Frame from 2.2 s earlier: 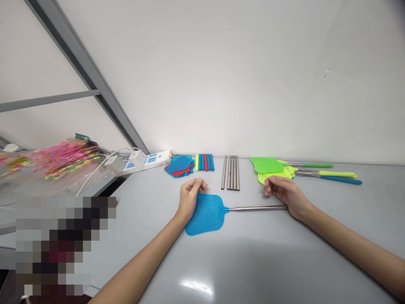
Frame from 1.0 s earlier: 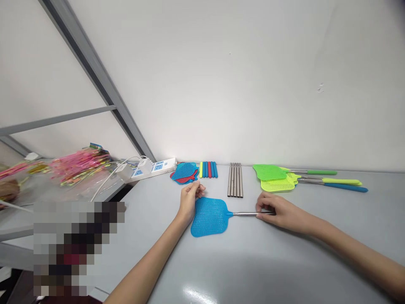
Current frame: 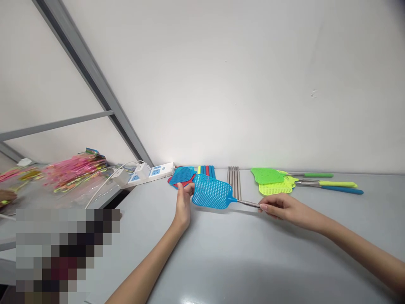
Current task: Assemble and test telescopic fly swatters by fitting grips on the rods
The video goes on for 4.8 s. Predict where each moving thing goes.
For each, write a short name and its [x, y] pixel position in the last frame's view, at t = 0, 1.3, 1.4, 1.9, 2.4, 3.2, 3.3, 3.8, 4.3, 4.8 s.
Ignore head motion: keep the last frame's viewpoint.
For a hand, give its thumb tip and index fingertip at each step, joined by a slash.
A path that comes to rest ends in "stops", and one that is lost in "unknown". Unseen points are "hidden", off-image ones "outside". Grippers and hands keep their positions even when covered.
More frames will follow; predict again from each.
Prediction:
blue fly swatter with metal rod: [215, 193] [226, 220] [226, 220] [226, 219] [214, 208] [211, 207] [210, 207] [213, 208] [211, 204] [234, 151]
left hand: [181, 182]/[202, 191] [226, 208]/[226, 212] [227, 209]/[227, 213] [225, 206]/[228, 211] [212, 193]/[216, 198] [209, 191]/[208, 197] [209, 191]/[208, 198] [206, 190]/[207, 200] [195, 181]/[202, 189] [208, 191]/[209, 187]
right hand: [261, 205]/[264, 216] [266, 221]/[274, 235] [267, 224]/[275, 237] [266, 227]/[272, 241] [261, 218]/[267, 236] [262, 217]/[271, 231] [262, 217]/[271, 232] [264, 216]/[273, 230] [269, 213]/[276, 229] [275, 193]/[270, 202]

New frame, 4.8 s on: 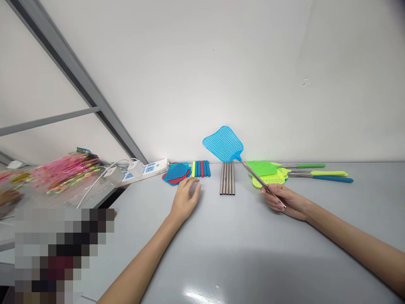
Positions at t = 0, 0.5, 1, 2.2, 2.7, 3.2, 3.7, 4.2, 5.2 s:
blue fly swatter with metal rod: [226, 146] [304, 141] [330, 176] [320, 170] [322, 171] [333, 176] [317, 173] [332, 191] [328, 183]
blue handle grip: [208, 168] [208, 168] [208, 168] [211, 173] [210, 173] [217, 184] [226, 192] [224, 186] [224, 190]
left hand: [201, 187]/[202, 183] [210, 193]/[209, 182] [217, 183]/[216, 177] [214, 186]/[218, 183] [202, 182]/[212, 180] [202, 182]/[210, 180] [214, 182]/[219, 192] [213, 182]/[215, 186] [220, 186]/[221, 190]
right hand: [267, 186]/[262, 194] [264, 195]/[263, 196] [261, 204]/[257, 201] [260, 203]/[255, 201] [259, 197]/[251, 199] [261, 188]/[249, 193] [269, 177]/[255, 193] [261, 187]/[256, 189] [264, 184]/[251, 186]

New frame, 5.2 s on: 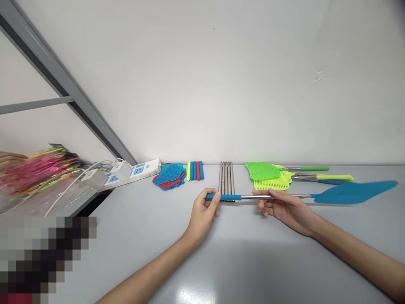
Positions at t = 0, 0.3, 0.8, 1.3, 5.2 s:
blue fly swatter with metal rod: [349, 193] [343, 188] [343, 187] [343, 196] [337, 196]
blue handle grip: [224, 198] [228, 199] [233, 206] [238, 211] [238, 213]
left hand: [220, 193]/[221, 197] [227, 199]/[226, 198] [235, 209]/[236, 206] [238, 215]/[240, 212] unknown
right hand: [269, 190]/[255, 193] [269, 189]/[255, 193] [268, 194]/[254, 199] [261, 200]/[248, 204] [259, 200]/[244, 205]

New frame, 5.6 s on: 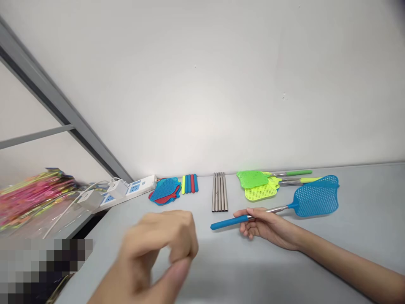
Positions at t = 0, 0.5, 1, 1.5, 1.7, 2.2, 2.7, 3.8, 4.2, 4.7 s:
blue fly swatter with metal rod: [315, 198] [311, 198] [308, 195] [307, 199] [309, 202] [321, 206] [316, 206] [309, 202] [308, 204] [308, 207]
blue handle grip: [229, 222] [231, 224] [231, 236] [228, 235] [228, 237] [230, 248] [233, 250] [231, 246] stops
right hand: [248, 208]/[235, 215] [248, 210]/[235, 215] [248, 213]/[235, 226] [255, 200]/[254, 222] [251, 209]/[265, 241] [253, 221]/[275, 252] [251, 220]/[272, 255] [248, 219]/[262, 246] [249, 220]/[261, 244] [247, 223]/[266, 246]

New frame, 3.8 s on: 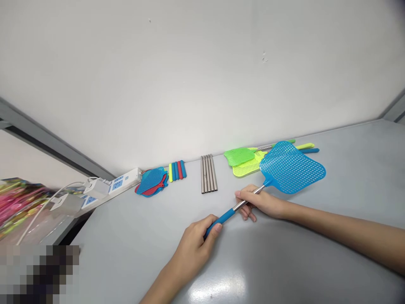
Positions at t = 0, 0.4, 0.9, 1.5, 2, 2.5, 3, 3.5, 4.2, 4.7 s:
blue fly swatter with metal rod: [289, 169] [287, 170] [287, 173] [297, 178] [288, 177] [280, 171] [245, 151] [221, 142] [223, 149] [223, 151]
blue handle grip: [220, 221] [220, 222] [219, 223] [220, 237] [221, 237] [220, 234] [213, 231] [204, 242] stops
left hand: [221, 224]/[217, 238] [221, 224]/[220, 237] [219, 224]/[213, 241] [221, 236]/[210, 259] [223, 235]/[219, 258] [226, 234]/[223, 250] [219, 228]/[220, 242] [206, 219]/[213, 247] [206, 221]/[211, 252] [206, 220]/[211, 253]
right hand: [234, 194]/[248, 216] [234, 195]/[247, 214] [233, 198]/[252, 215] [231, 210]/[249, 226] [229, 210]/[250, 228] [230, 204]/[249, 216] [247, 153]/[236, 161] [214, 141]/[206, 167] [222, 149]/[220, 175] [220, 152]/[221, 180]

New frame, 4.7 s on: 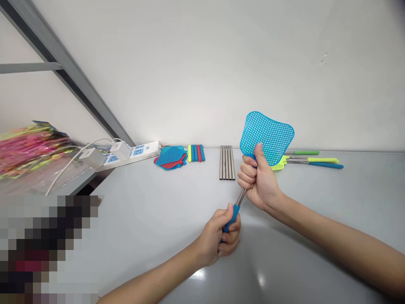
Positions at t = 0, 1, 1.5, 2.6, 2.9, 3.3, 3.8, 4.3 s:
blue fly swatter with metal rod: [266, 140] [267, 136] [300, 111] [311, 109] [300, 116] [291, 127] [278, 139] [286, 131]
blue handle grip: [230, 220] [233, 216] [243, 196] [244, 195] [243, 200] [242, 205] [237, 206] [240, 203]
left hand: [231, 200]/[230, 230] [233, 198]/[237, 224] [235, 199]/[237, 220] [235, 200]/[232, 222] [236, 203]/[239, 223] [235, 206]/[236, 227] [231, 204]/[233, 226] [233, 200]/[237, 222]
right hand: [261, 140]/[255, 167] [264, 134]/[256, 161] [295, 108]/[285, 139] [278, 117]/[290, 144] [269, 124]/[280, 151] [260, 137]/[272, 160] [255, 145]/[265, 166] [257, 139]/[269, 161]

